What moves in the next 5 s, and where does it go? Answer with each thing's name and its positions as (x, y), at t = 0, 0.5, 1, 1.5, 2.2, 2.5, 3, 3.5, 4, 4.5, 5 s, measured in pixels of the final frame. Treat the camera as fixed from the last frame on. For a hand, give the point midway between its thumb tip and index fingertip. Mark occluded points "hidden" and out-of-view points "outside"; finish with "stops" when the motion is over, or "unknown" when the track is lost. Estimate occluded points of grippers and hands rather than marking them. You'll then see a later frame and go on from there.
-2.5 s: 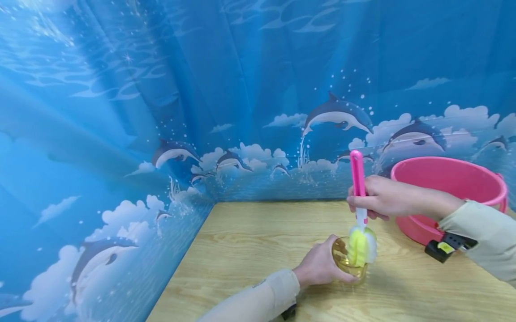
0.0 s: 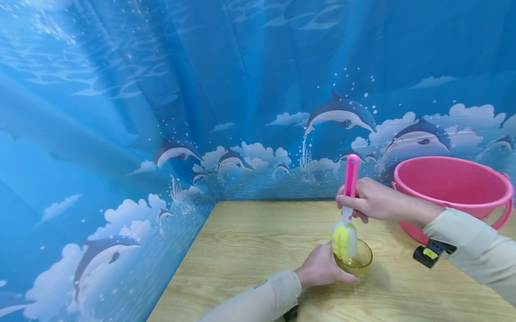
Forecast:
sponge brush with pink handle: (347, 210) (357, 213) (361, 215) (367, 216) (389, 206) (401, 213) (397, 245) (393, 265) (396, 279) stops
right hand: (338, 205) (349, 210) (351, 213) (357, 212) (380, 204) (390, 215) (388, 248) (391, 270) (395, 305) (393, 303) (396, 312)

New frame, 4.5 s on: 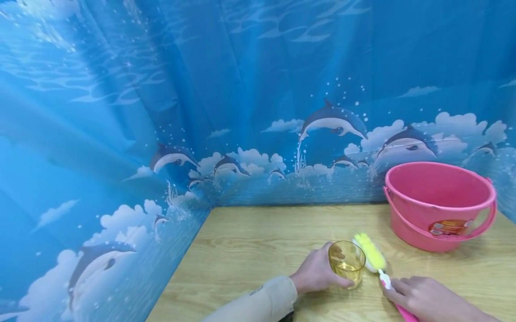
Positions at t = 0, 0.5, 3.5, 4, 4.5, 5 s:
yellow transparent cup: (347, 264) (347, 264) (367, 221) (382, 194) (383, 182) (391, 172)
left hand: (347, 270) (348, 270) (370, 223) (383, 197) (384, 179) (393, 174)

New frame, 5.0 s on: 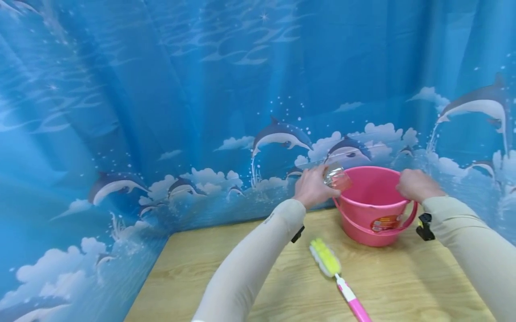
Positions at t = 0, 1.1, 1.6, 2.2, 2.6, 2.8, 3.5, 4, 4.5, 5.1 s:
yellow transparent cup: (335, 178) (343, 179) (346, 180) (349, 182) (349, 182) (348, 182) (330, 177) (311, 186) (303, 217) (296, 264)
left hand: (336, 179) (342, 179) (344, 180) (347, 182) (348, 183) (346, 182) (331, 179) (310, 187) (304, 217) (298, 266)

